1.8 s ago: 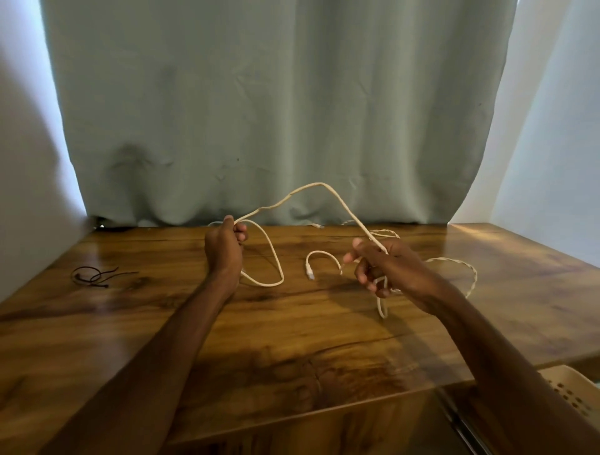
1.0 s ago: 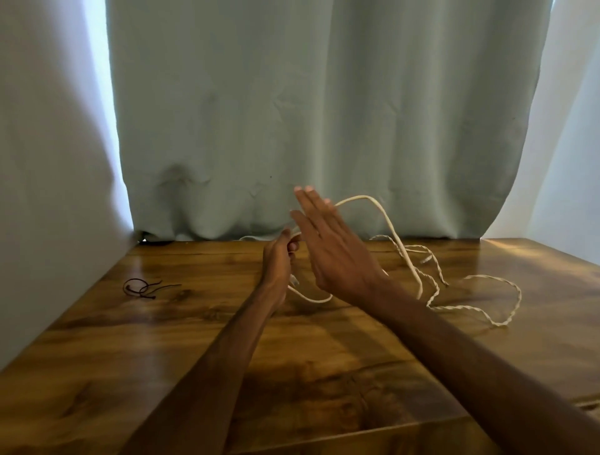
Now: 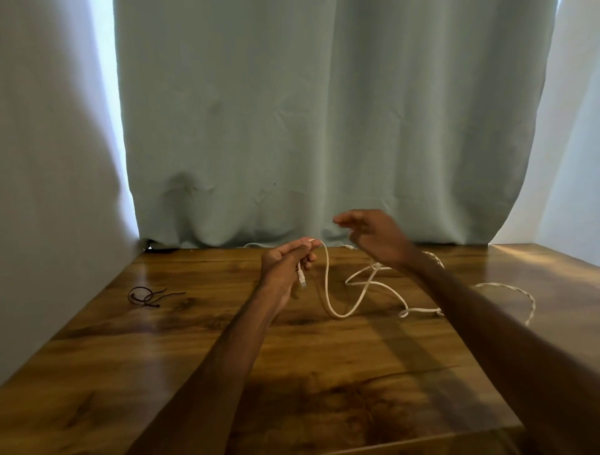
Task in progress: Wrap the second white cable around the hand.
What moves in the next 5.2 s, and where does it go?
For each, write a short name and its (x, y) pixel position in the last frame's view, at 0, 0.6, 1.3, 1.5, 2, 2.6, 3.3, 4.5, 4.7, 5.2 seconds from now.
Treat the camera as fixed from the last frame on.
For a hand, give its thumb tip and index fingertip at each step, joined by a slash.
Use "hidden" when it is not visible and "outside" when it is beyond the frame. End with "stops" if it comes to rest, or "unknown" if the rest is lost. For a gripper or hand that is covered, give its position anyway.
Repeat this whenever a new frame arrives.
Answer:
white ethernet cable: (367, 284) (375, 263) (354, 279) (359, 281) (305, 263) (310, 282) (282, 290) (317, 285) (316, 278) (268, 268)
left hand: (311, 247)/(314, 243) (305, 238)/(314, 243) (286, 269)/(295, 247) (286, 278)/(299, 254) (308, 274)/(320, 281) (323, 268)/(332, 264) (277, 257)/(270, 242) (317, 264)/(303, 276) (314, 255)/(310, 262) (267, 245)/(277, 238)
right hand: (354, 238)/(337, 221) (303, 253)/(298, 268) (285, 298)/(290, 319) (293, 302)/(303, 319) (322, 254)/(318, 268) (315, 265)/(312, 279) (281, 299)/(287, 314) (315, 258)/(304, 264) (313, 262)/(311, 284) (288, 294)/(291, 306)

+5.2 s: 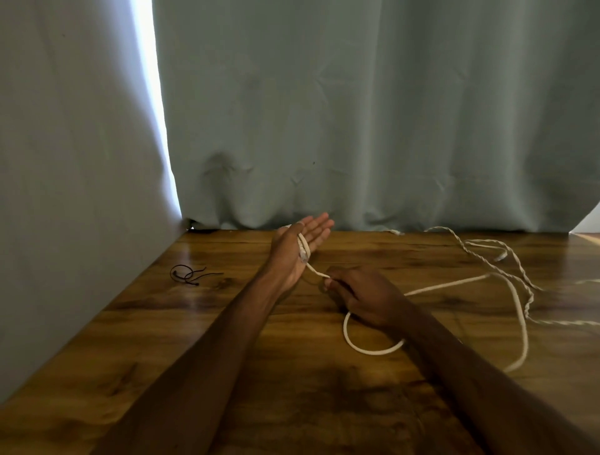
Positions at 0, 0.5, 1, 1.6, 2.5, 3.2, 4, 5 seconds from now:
white ethernet cable: (306, 251) (312, 238) (347, 252) (335, 259) (320, 255) (333, 260) (348, 277) (320, 248)
left hand: (305, 227)/(316, 220) (323, 244)/(333, 237) (352, 236)/(368, 262) (347, 231)/(367, 224) (345, 259)/(332, 278) (345, 262)/(341, 281) (350, 252)/(352, 263) (334, 247)/(338, 251)
right hand: (327, 280)/(330, 292) (341, 263)/(337, 265) (368, 237)/(364, 237) (345, 267)/(334, 272) (377, 247)/(379, 250) (348, 270)/(335, 253) (357, 247)/(352, 259) (333, 290)/(341, 306)

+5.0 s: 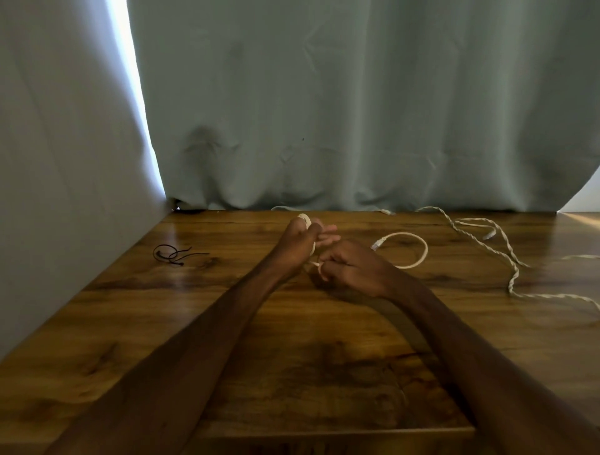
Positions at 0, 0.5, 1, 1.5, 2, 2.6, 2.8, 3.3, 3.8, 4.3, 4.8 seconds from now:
white ethernet cable: (307, 225) (329, 243) (328, 248) (303, 237) (321, 241) (338, 237) (322, 233) (310, 219) (335, 244) (324, 257) (327, 269)
left hand: (322, 225)/(326, 229) (342, 217)/(354, 251) (341, 221)/(338, 228) (303, 215)/(318, 219) (331, 225)/(336, 242) (348, 213)/(353, 228) (331, 208)/(350, 215) (320, 220)/(333, 235) (338, 210)/(357, 251) (334, 208)/(356, 244) (319, 207)/(335, 242)
right hand: (320, 267)/(328, 283) (343, 224)/(341, 235) (342, 241)/(335, 260) (324, 261)/(320, 277) (340, 234)/(337, 251) (355, 229)/(344, 238) (333, 257)/(335, 272) (320, 254)/(316, 257) (331, 251)/(337, 228) (331, 227)/(325, 244) (336, 219)/(329, 243)

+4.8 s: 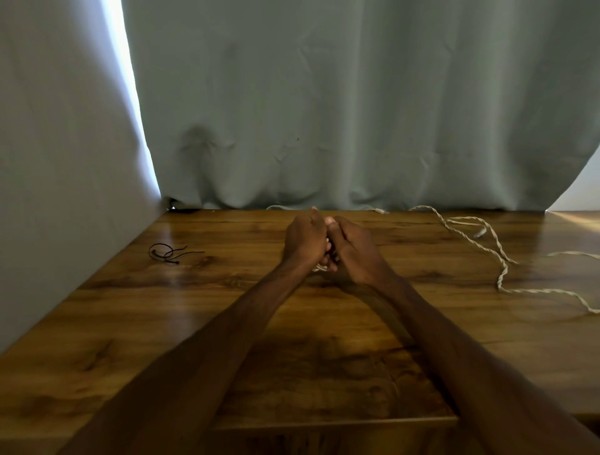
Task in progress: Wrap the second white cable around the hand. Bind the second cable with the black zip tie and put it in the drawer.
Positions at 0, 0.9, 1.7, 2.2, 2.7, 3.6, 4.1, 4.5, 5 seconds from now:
white ethernet cable: (322, 266) (346, 244) (208, 217) (150, 209) (153, 214) (168, 218) (208, 231) (282, 234) (278, 225)
black zip tie: (173, 254) (173, 254) (173, 254) (173, 254) (192, 264) (205, 241) (284, 228) (302, 228) (279, 234)
left hand: (313, 206)/(330, 240) (343, 229)/(359, 245) (192, 199)/(194, 213) (131, 197)/(136, 205) (133, 206)/(136, 216) (149, 206)/(160, 212) (193, 209)/(190, 226) (266, 212)/(277, 226) (255, 210)/(266, 220)
right hand: (331, 217)/(323, 241) (362, 209)/(354, 228) (237, 253)/(231, 244) (188, 253)/(185, 257) (205, 261)/(194, 259) (216, 241)/(211, 245) (288, 220)/(284, 209) (307, 220)/(299, 217) (283, 243)/(283, 237)

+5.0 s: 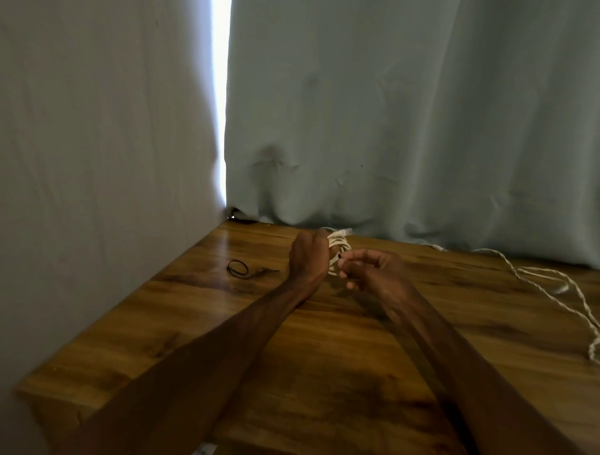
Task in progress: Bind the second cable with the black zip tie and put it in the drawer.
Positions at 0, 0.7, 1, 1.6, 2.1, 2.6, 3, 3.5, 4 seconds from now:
white ethernet cable: (337, 248) (358, 248) (363, 246) (354, 241) (352, 237) (346, 234) (345, 251) (353, 261) (354, 268)
black zip tie: (339, 257) hidden hidden (342, 229) (348, 249) (337, 232) (353, 228) (350, 237) (356, 242)
left hand: (318, 230)/(326, 241) (344, 234)/(351, 241) (346, 234)/(352, 243) (342, 227)/(342, 231) (337, 224)/(341, 230) (336, 224)/(341, 235) (338, 225)/(344, 235) (344, 231)/(348, 241) (352, 237)/(356, 244)
right hand: (343, 266)/(342, 260) (347, 263)/(347, 262) (351, 255)/(367, 249) (343, 257)/(340, 254) (349, 253)/(346, 246) (345, 244)/(339, 242) (355, 235)/(355, 231) (360, 238)/(359, 234) (365, 244)/(363, 243)

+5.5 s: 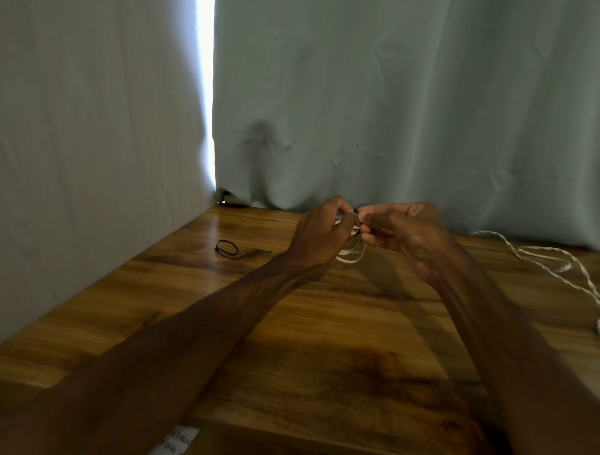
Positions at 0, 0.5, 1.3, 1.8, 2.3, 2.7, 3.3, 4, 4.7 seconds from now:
white ethernet cable: (351, 245) (351, 246) (347, 247) (346, 250) (347, 236) (347, 236) (353, 254) (364, 259) (362, 262)
black zip tie: (357, 217) (357, 218) (360, 231) (358, 237) (360, 230) (361, 230) (365, 227) (373, 236) (365, 241)
left hand: (352, 211)/(351, 219) (352, 213)/(352, 220) (353, 216)/(353, 223) (351, 220)/(350, 228) (368, 234)/(354, 230) (370, 235)/(354, 230) (364, 229)/(356, 237) (369, 236)/(369, 255) (361, 238)/(363, 261)
right hand: (363, 220)/(362, 217) (363, 220)/(362, 218) (362, 224)/(362, 220) (361, 232)/(358, 226) (363, 229)/(362, 229) (366, 229)/(359, 227) (373, 221)/(364, 223) (384, 225)/(377, 222) (363, 230)/(363, 227)

